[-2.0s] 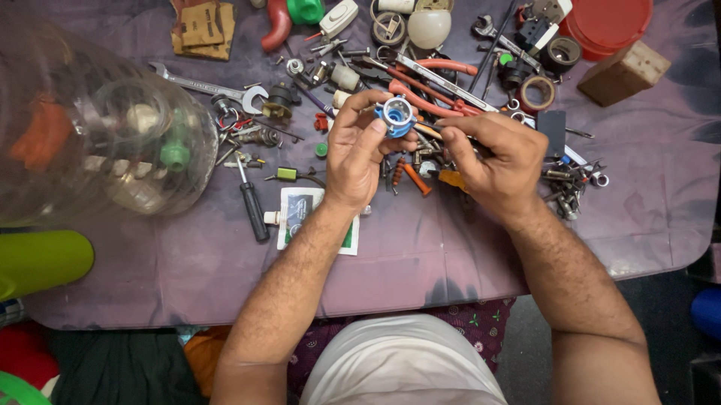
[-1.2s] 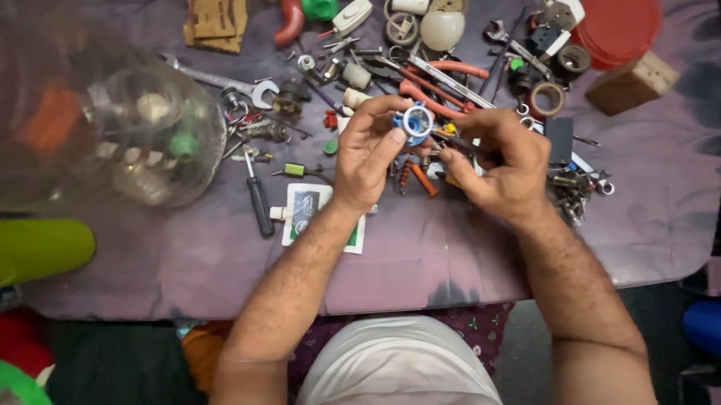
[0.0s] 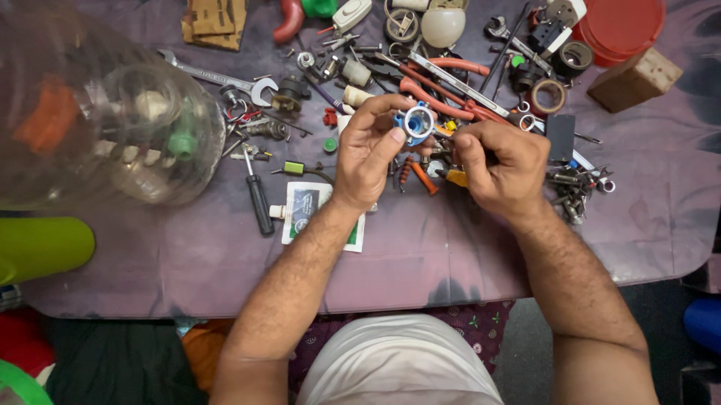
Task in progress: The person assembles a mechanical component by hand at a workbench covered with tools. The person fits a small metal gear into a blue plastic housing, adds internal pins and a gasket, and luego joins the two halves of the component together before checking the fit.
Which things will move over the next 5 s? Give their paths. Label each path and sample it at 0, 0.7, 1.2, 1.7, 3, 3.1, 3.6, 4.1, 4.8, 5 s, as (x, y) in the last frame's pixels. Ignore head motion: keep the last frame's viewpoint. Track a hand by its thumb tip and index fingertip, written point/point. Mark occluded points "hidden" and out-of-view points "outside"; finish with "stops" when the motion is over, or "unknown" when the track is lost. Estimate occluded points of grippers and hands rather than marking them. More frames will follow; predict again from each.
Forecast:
blue plastic housing with white ring: (416, 123) (411, 120) (405, 117) (423, 138) (424, 122) (424, 123) (423, 128) (427, 135) (428, 138) (429, 142)
orange plastic pin: (425, 178) (425, 178) (420, 170) (495, 126) (443, 131) (441, 132) (440, 133) (443, 134) (418, 133) (415, 133)
small dark screwdriver: (448, 136) (456, 138) (486, 146) (519, 154) (467, 149) (463, 151) (458, 153) (467, 150) (487, 125) (468, 134)
left hand: (400, 131)/(409, 105) (392, 128)/(403, 101) (388, 125)/(396, 100) (409, 141)/(419, 114) (422, 141)/(426, 97) (436, 149)/(425, 91) (427, 150)/(423, 107) (429, 148)/(432, 119) (415, 142)/(414, 126) (413, 143)/(414, 125)
right hand: (460, 131)/(460, 138) (452, 140)/(467, 133) (417, 193)/(430, 166) (496, 121)/(514, 114) (457, 146)/(449, 122) (451, 144)/(446, 119) (447, 149)/(444, 121) (446, 144)/(452, 128) (490, 118)/(489, 108) (472, 133)/(475, 123)

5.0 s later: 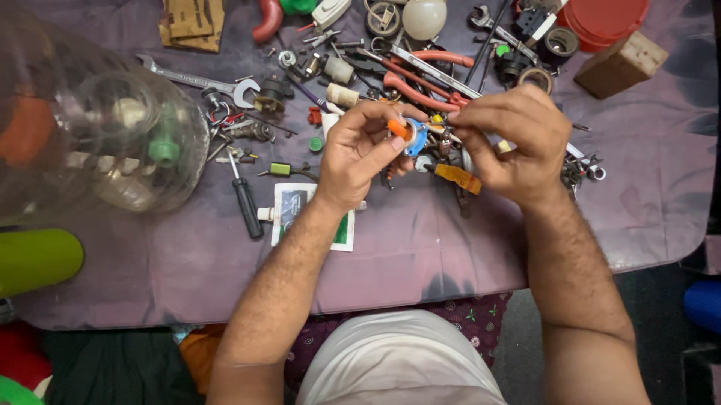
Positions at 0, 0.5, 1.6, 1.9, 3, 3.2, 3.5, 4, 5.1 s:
orange plastic pin: (399, 129) (398, 130) (410, 146) stops
small dark screwdriver: (453, 127) (450, 128) (464, 135) (465, 138) (464, 139) (464, 139) (460, 138) (441, 142) (456, 139)
left hand: (398, 139)/(397, 120) (398, 140)/(398, 124) (404, 152)/(407, 134) stops
right hand: (457, 126)/(459, 116) (460, 125)/(457, 120) (448, 146)/(457, 126) (450, 147)/(456, 129) (447, 150)/(460, 133) (447, 140)/(451, 133) (447, 139)/(451, 134) (446, 139)/(452, 132) (441, 147)/(453, 133)

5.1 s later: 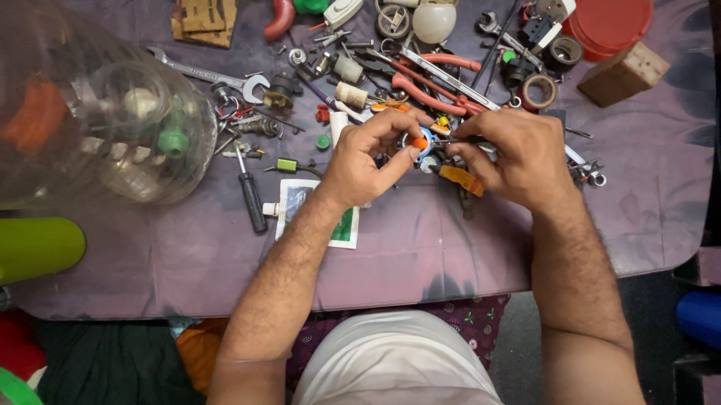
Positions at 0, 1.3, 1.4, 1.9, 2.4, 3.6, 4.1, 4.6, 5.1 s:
blue plastic housing with white ring: (422, 143) (405, 114) (399, 110) (398, 105) (398, 104) stops
orange plastic pin: (419, 144) (396, 115) (390, 109) (387, 105) (391, 108) (398, 112) stops
small dark screwdriver: (465, 139) (462, 123) (464, 136) (443, 142) (422, 131) (430, 140) (419, 128) (430, 139) (433, 138)
left hand: (413, 150)/(416, 137) (399, 126)/(395, 109) (393, 121)/(388, 104) (393, 117)/(384, 97) (396, 115)/(387, 97) (398, 120)/(390, 100) stops
right hand: (450, 147)/(463, 134) (459, 123)/(463, 113) (451, 132)/(455, 118) (427, 140)/(437, 128) (426, 137)/(428, 128) (429, 133)/(426, 135) (428, 131)/(432, 137) (424, 133)/(429, 135) (423, 140)/(433, 137)

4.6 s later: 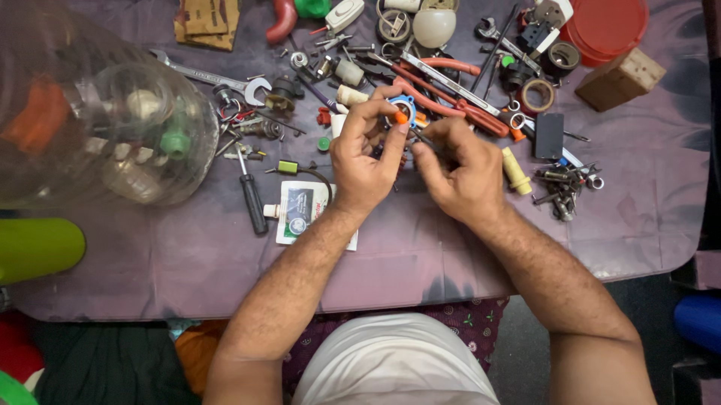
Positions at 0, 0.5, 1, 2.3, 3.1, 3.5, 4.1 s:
blue plastic housing with white ring: (403, 110) (404, 110) (409, 114) (414, 118) (406, 122) (406, 125) (400, 121)
orange plastic pin: (401, 118) (403, 118) (407, 121) (416, 112) (399, 123) (405, 123) (405, 116)
small dark screwdriver: (430, 145) (433, 144) (468, 125) (458, 117) (452, 142) (443, 137) (445, 144)
left hand: (402, 126)/(393, 107) (404, 126)/(394, 106) (416, 134)/(396, 95) (420, 137)/(411, 97) (420, 140)/(401, 102) (432, 151)/(406, 99) (420, 137)/(398, 92)
right hand: (424, 139)/(429, 141) (423, 146)/(433, 142) (454, 125)/(459, 128) (458, 121)/(461, 106) (447, 137)/(451, 123) (450, 139)/(452, 121) (439, 143)/(446, 132)

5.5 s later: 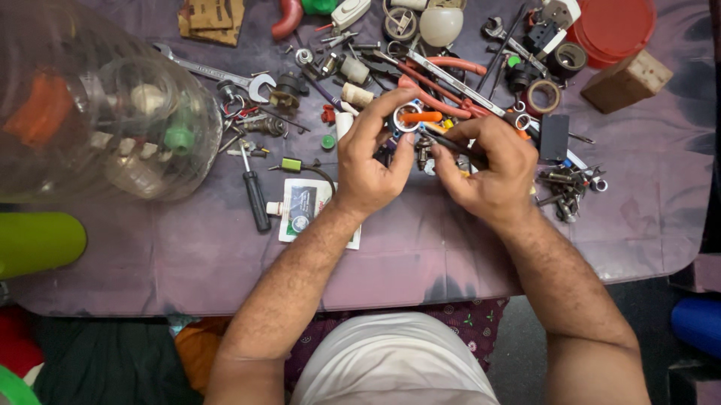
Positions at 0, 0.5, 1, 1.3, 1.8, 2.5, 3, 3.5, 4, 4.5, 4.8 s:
blue plastic housing with white ring: (406, 118) (407, 113) (409, 114) (409, 113) (408, 112) (417, 126) (429, 139) (424, 147) (431, 142) (406, 127) (409, 130)
orange plastic pin: (421, 117) (425, 111) (424, 111) (422, 109) (422, 108) (437, 124) (440, 137) (444, 139) (436, 130) (406, 108) (409, 112)
small dark screwdriver: (451, 145) (438, 134) (446, 139) (442, 136) (436, 132) (482, 135) (472, 150) (476, 151) (465, 156) (450, 144) (454, 147)
left hand: (405, 136)/(406, 92) (410, 132)/(402, 86) (411, 130)/(403, 88) (410, 131)/(402, 85) (411, 130)/(403, 85) (420, 143)/(407, 87) (427, 155)/(434, 112) (432, 161)/(443, 123) (423, 136)/(438, 120) (394, 116)/(408, 101) (398, 119)/(409, 104)
right hand: (442, 146)/(456, 138) (446, 132)/(449, 134) (442, 144)/(457, 136) (439, 140)/(452, 134) (442, 135)/(443, 139) (463, 134)/(476, 109) (452, 143)/(454, 125) (454, 142)/(457, 125) (446, 146)/(455, 116) (451, 146)/(452, 139) (446, 146)/(448, 135)

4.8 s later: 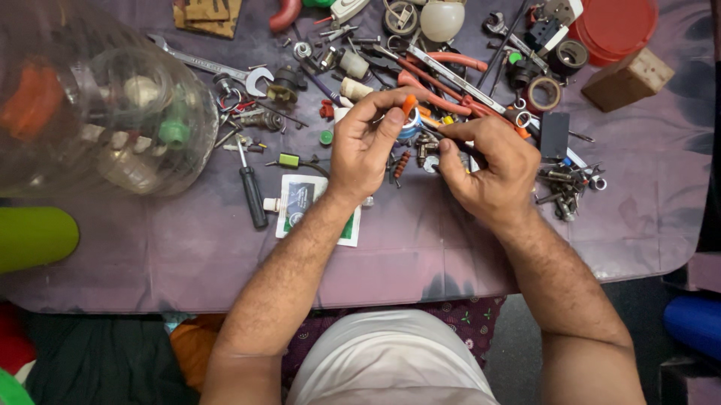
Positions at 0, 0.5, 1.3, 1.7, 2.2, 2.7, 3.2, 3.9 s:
orange plastic pin: (409, 106) (417, 109) (411, 110) (409, 115) (411, 120) (420, 127) (413, 115) (417, 118)
small dark screwdriver: (454, 142) (435, 135) (435, 134) (435, 130) (437, 131) (465, 114) (455, 122) (450, 125)
left hand: (398, 112)/(409, 97) (405, 115)/(414, 103) (410, 118)/(414, 101) (415, 129)/(410, 105) (424, 135)/(407, 90) (423, 136)/(421, 99) (409, 128)/(414, 84) (427, 139)/(420, 83)
right hand: (446, 141)/(449, 129) (439, 137)/(445, 135) (442, 136)/(447, 134) (443, 130)/(443, 133) (447, 127)/(445, 137) (469, 112)/(478, 107) (465, 122)/(468, 117) (459, 124)/(462, 115)

